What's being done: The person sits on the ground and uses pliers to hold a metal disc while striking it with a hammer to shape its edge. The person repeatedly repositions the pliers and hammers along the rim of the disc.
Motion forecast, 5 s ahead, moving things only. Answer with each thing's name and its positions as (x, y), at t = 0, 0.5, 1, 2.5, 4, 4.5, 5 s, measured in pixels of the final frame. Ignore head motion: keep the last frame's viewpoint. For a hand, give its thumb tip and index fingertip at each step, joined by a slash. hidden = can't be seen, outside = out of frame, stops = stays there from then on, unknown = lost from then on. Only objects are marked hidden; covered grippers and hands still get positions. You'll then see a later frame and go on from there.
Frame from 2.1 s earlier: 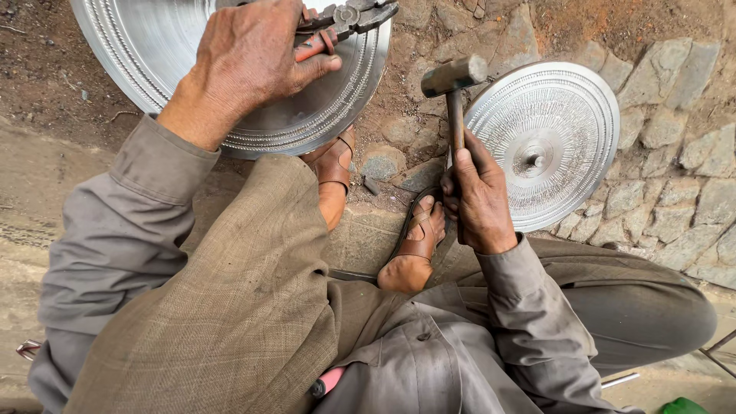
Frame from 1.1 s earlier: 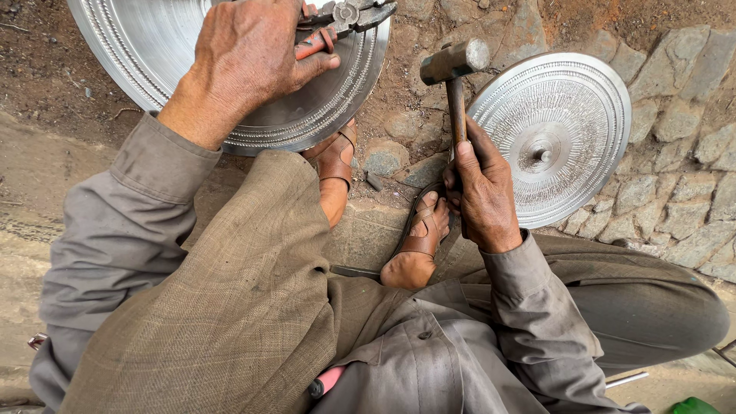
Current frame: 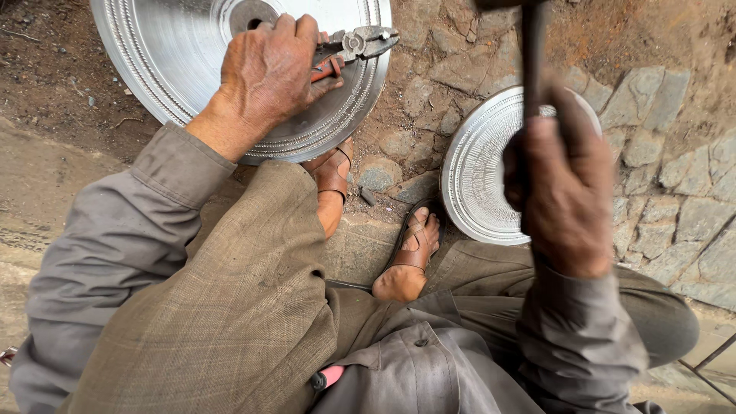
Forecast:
small hammer with wooden handle: (531, 46) (433, 83) (442, 126) (441, 107) (414, 129) (390, 151) (415, 122)
red-handled pliers: (345, 49) (326, 56) (323, 50) (327, 59) (301, 24) (204, 24) (72, 25)
left hand: (341, 86)/(303, 37) (321, 94)/(281, 51) (314, 92)/(281, 41) (317, 100)/(283, 45) (305, 76)/(263, 27) unknown
right hand: (534, 128)/(526, 82) (456, 153)/(446, 128) (454, 181)/(444, 152) (459, 155)/(456, 123) (409, 149)/(403, 140) (380, 112)/(377, 98) (365, 82)/(349, 79)

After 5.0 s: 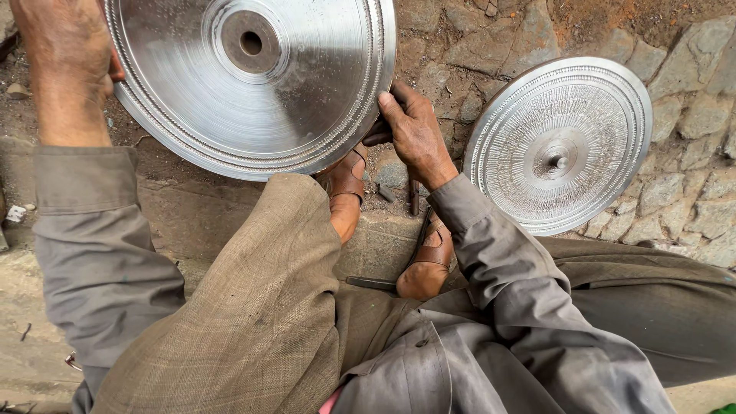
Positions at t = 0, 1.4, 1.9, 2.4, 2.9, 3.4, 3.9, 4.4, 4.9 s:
red-handled pliers: (115, 67) (336, 94) (336, 92) (335, 93) (303, 15) outside outside (333, 57) (324, 48)
large metal disc with center hole: (251, 43) (212, 31) stops
left hand: outside (338, 145)/(304, 123) (343, 141)/(306, 116) (338, 145)/(299, 118) (321, 74)/(263, 39) (314, 37)/(253, 2) (309, 31)/outside (342, 108)/(298, 82) (337, 98)/(287, 74)
right hand: (377, 81)/(362, 77) (382, 78)/(371, 61) (380, 75)/(373, 81) (383, 81)/(373, 84) (408, 77)/(417, 79) (389, 132)/(421, 114) (390, 136)/(416, 126) (384, 46)/(376, 40) (372, 40)/(373, 27)

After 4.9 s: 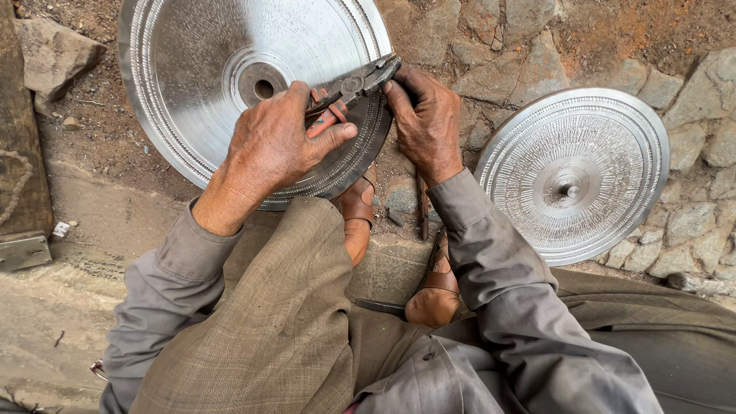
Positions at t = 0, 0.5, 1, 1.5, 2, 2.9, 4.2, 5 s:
small hammer with wooden handle: (422, 193) (422, 193) (422, 193) (417, 164) hidden (284, 85) (435, 144) (420, 171)
red-handled pliers: (345, 91) (322, 40) (321, 37) (324, 40) (333, 45) (340, 51) (331, 53) (337, 59)
left hand: (354, 133)/(312, 111) (335, 85)/(285, 64) (334, 81)/(283, 58) (338, 82)/(287, 54) (344, 89)/(293, 64) (344, 81)/(297, 68) (344, 93)/(296, 68) (349, 98)/(297, 78)
right hand: (386, 84)/(388, 73) (408, 161)/(430, 159) (402, 163)/(418, 156) (419, 148)/(424, 144) (445, 115)/(458, 52) (428, 79)/(418, 23) (476, 149)/(494, 101) (470, 146)/(484, 94)

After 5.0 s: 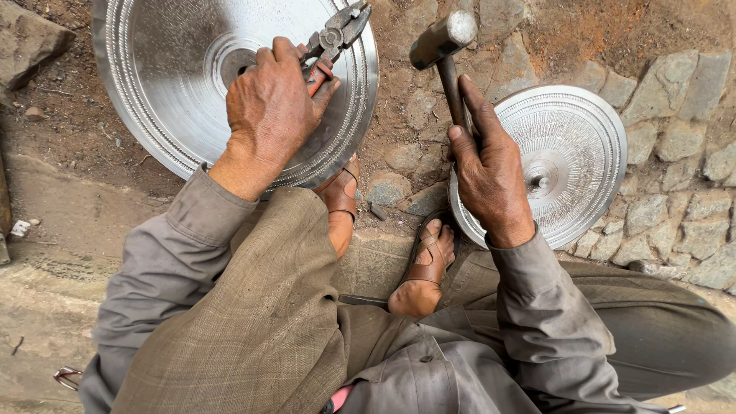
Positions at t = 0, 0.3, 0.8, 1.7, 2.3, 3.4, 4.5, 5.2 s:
small hammer with wooden handle: (450, 75) (455, 60) (465, 29) (439, 141) outside (458, 104) (462, 108) (454, 88)
right hand: (456, 131)/(469, 82) outside (474, 98)/(489, 35) (443, 183)/(451, 147) (606, 49)/outside (464, 157)/(473, 118) (468, 162)/(475, 123) (466, 147)/(476, 92)

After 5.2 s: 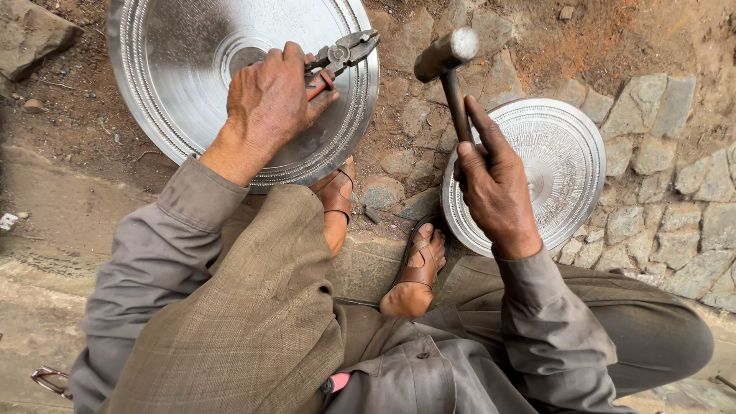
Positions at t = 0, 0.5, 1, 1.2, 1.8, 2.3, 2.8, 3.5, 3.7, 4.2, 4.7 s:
small hammer with wooden handle: (453, 90) (410, 61) (463, 107) (460, 105) (448, 98) (408, 75) (454, 118) (463, 97) (638, 193) (470, 88) (460, 114)
right hand: (463, 145)/(473, 94) (435, 104)/(438, 52) (470, 163)/(475, 124) (468, 162)/(473, 125) (458, 153)/(466, 105) (436, 110)/(440, 62) (463, 174)/(467, 137) (472, 150)/(477, 101) (693, 42)/outside (479, 161)/(479, 119) (469, 171)/(471, 134)

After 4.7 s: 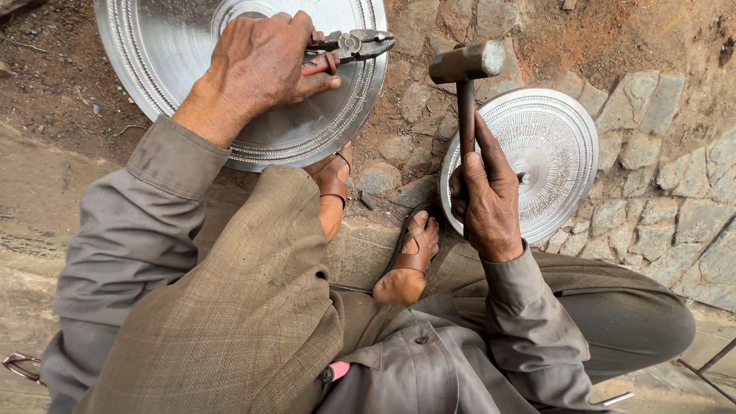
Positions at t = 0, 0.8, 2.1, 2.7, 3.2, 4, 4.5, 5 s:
small hammer with wooden handle: (466, 98) (549, 48) (457, 108) (458, 106) (454, 98) (432, 100) (388, 114) (367, 155)
red-handled pliers: (342, 47) (345, 56) (345, 54) (344, 54) (346, 56) (279, 1) hidden hidden
large metal disc with center hole: (247, 30) (247, 30) (247, 30) (247, 30) (247, 30) (247, 30) (253, 35) (258, 40)
left hand: (336, 88)/(298, 39) (342, 94)/(303, 47) (340, 93)/(308, 42) (337, 92)/(310, 39) (341, 97)/(307, 42) (329, 44)/(288, 16) unknown
right hand: (471, 157)/(475, 119) (515, 91)/(570, 48) (465, 161)/(464, 127) (465, 160)/(465, 125) (472, 153)/(470, 115) (423, 137)/(434, 110) (387, 121)/(398, 104) (374, 77)/(367, 65)

